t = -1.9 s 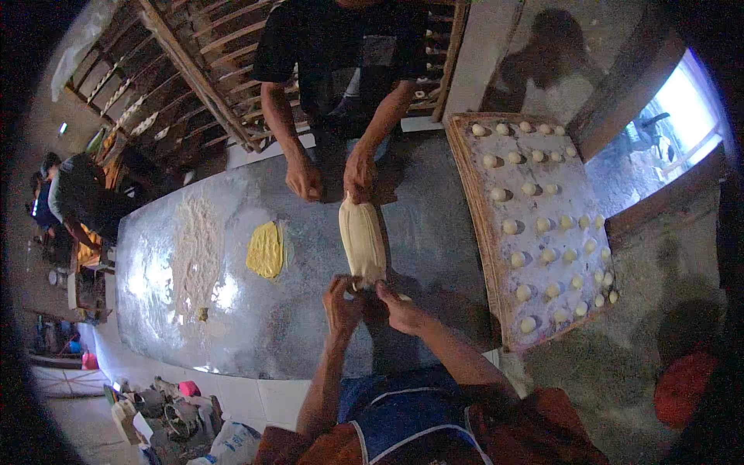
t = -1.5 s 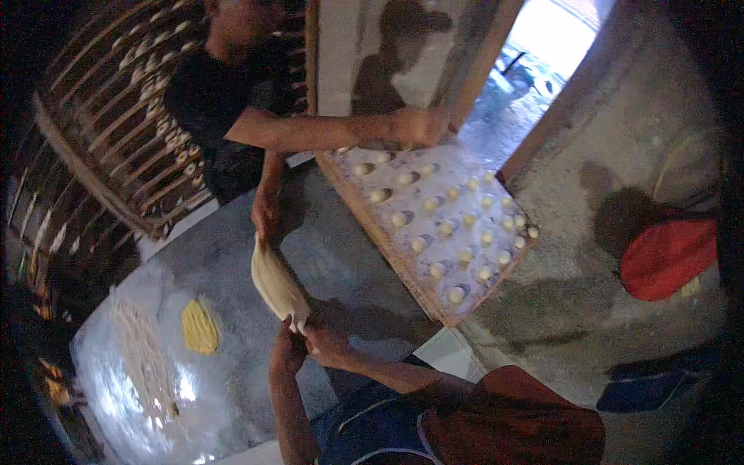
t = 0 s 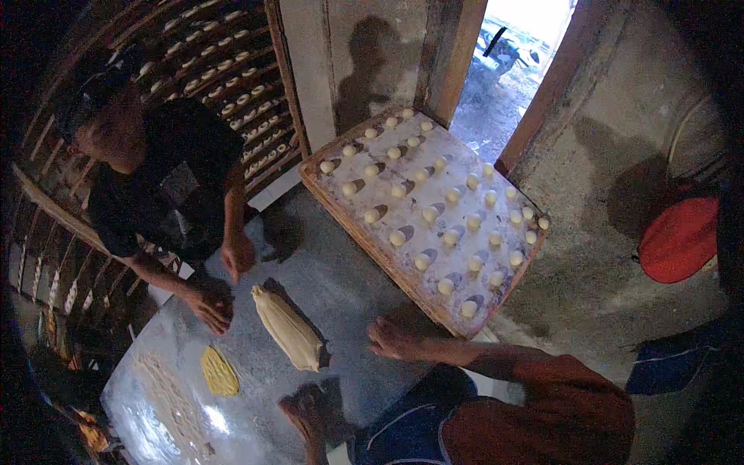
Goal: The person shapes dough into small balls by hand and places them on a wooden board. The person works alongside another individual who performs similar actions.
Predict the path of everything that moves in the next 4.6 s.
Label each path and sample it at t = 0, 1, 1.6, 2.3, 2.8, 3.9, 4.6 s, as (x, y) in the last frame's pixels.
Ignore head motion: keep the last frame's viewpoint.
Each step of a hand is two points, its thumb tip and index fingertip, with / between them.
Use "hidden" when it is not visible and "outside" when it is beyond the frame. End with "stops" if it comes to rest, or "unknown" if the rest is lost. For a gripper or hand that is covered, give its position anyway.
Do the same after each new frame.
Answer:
small dough ball: hidden hidden (304, 416) (306, 423) (336, 422) hidden (439, 296)
small dough ball: hidden hidden (404, 346) (391, 354) (363, 410) hidden (464, 331)
left hand: (304, 393)/(299, 396) (310, 407)/(306, 408) (316, 424)/(296, 414) (316, 419)/(306, 412) (343, 420)/(334, 408) (297, 413)/(294, 415) (438, 307)/(436, 269)
right hand: (370, 355)/(370, 343) (385, 346)/(386, 338) (390, 352)/(385, 339) (388, 366)/(379, 352) (367, 428)/(358, 420) (378, 346)/(380, 337) (460, 345)/(471, 312)

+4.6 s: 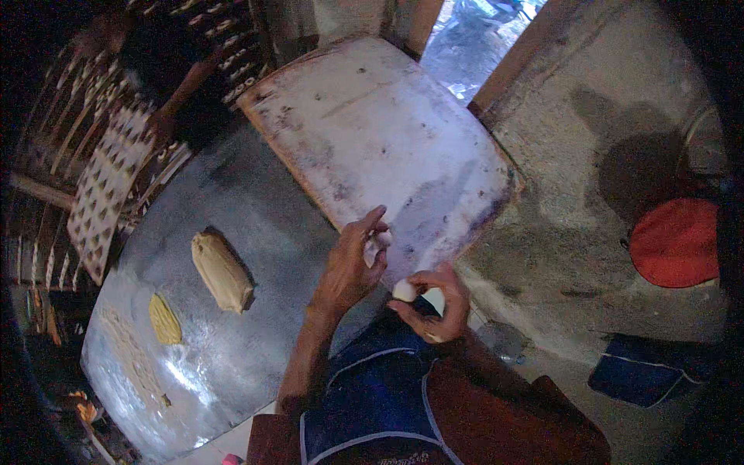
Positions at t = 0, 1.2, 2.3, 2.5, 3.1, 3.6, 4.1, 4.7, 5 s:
large pale dough log: (222, 271) (230, 278) (232, 289) stops
small dough ball: (405, 291) (408, 270) stops
small dough ball: hidden hidden hidden hidden hidden (244, 369) (310, 300) (427, 217) (427, 217)
small dough ball: hidden hidden hidden (335, 288) (339, 311) (330, 307) (362, 319) (444, 247) (444, 247)
left hand: (377, 257)/(375, 213) (274, 295)/(280, 297) (276, 343)/(262, 342) (251, 344)/(248, 346) (261, 360)/(258, 361) (253, 376)/(236, 362) (312, 313)/(308, 287) (354, 313)/(340, 287) (257, 332)/(242, 321)
right hand: (395, 309)/(413, 271) (305, 365)/(302, 359) (286, 327)/(292, 315) (322, 298)/(324, 283) (326, 314)/(328, 303) (325, 303)/(321, 290) (366, 340)/(350, 325) (394, 321)/(409, 284) (312, 345)/(300, 322)

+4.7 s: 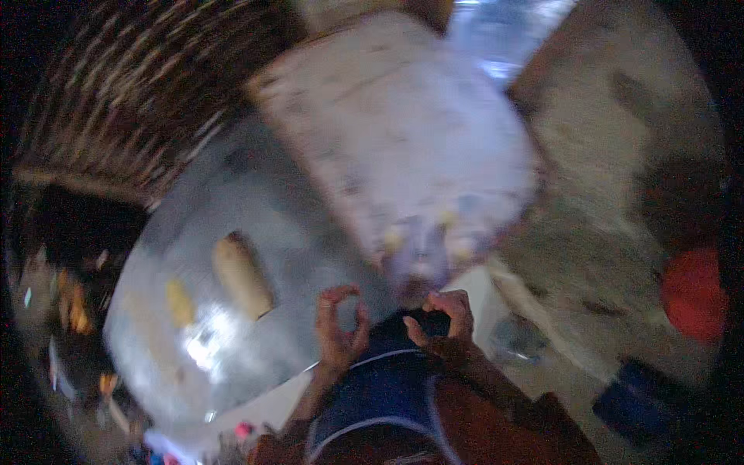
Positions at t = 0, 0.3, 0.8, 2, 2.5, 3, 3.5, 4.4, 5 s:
small dough ball: hidden hidden hidden (240, 333) (239, 307) hidden hidden (354, 294) (333, 311)
left hand: (363, 311)/(349, 285) (268, 317)/(253, 305) (273, 322)/(284, 320) (260, 290)/(276, 283) (258, 345)/(258, 332) (269, 310)/(265, 292) (266, 318)/(253, 312) (259, 333)/(252, 334) (265, 339)/(259, 340)
right hand: (402, 324)/(421, 289) (319, 337)/(308, 313) (286, 316)/(293, 307) (243, 345)/(234, 335) (242, 313)/(237, 299) (299, 327)/(291, 317) (305, 291)/(306, 277) (340, 291)/(336, 276) (336, 292)/(336, 286)

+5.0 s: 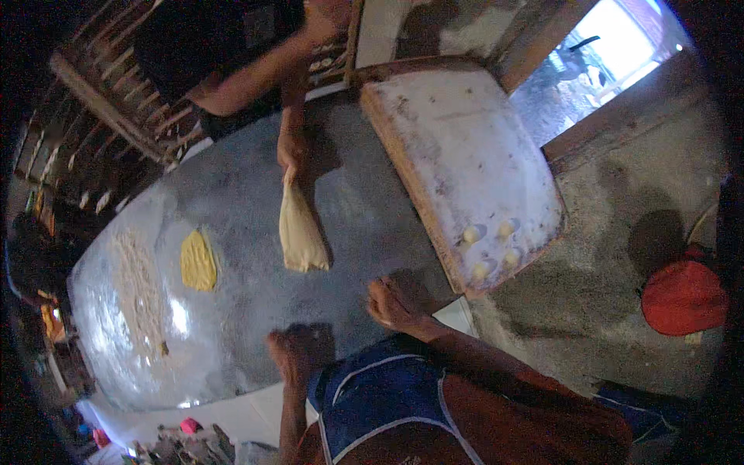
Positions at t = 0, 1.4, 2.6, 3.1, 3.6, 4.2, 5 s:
large pale dough log: (301, 232) (301, 232) (287, 229) (278, 228) stops
small dough ball: (373, 305) (537, 244) stops
small dough ball: hidden hidden (325, 254) (281, 262) (376, 309) (348, 269) (378, 306)
left hand: (283, 329)/(274, 329) (426, 250)/(426, 221) (311, 238)/(324, 239) (326, 267)/(329, 263) (296, 343)/(290, 332) (285, 306)/(274, 305) (295, 322)/(287, 321)
right hand: (376, 288)/(380, 281) (524, 278)/(551, 259) (327, 275)/(337, 273) (274, 263)/(284, 269) (361, 310)/(364, 296) (354, 278)/(359, 270) (361, 290)/(365, 277)

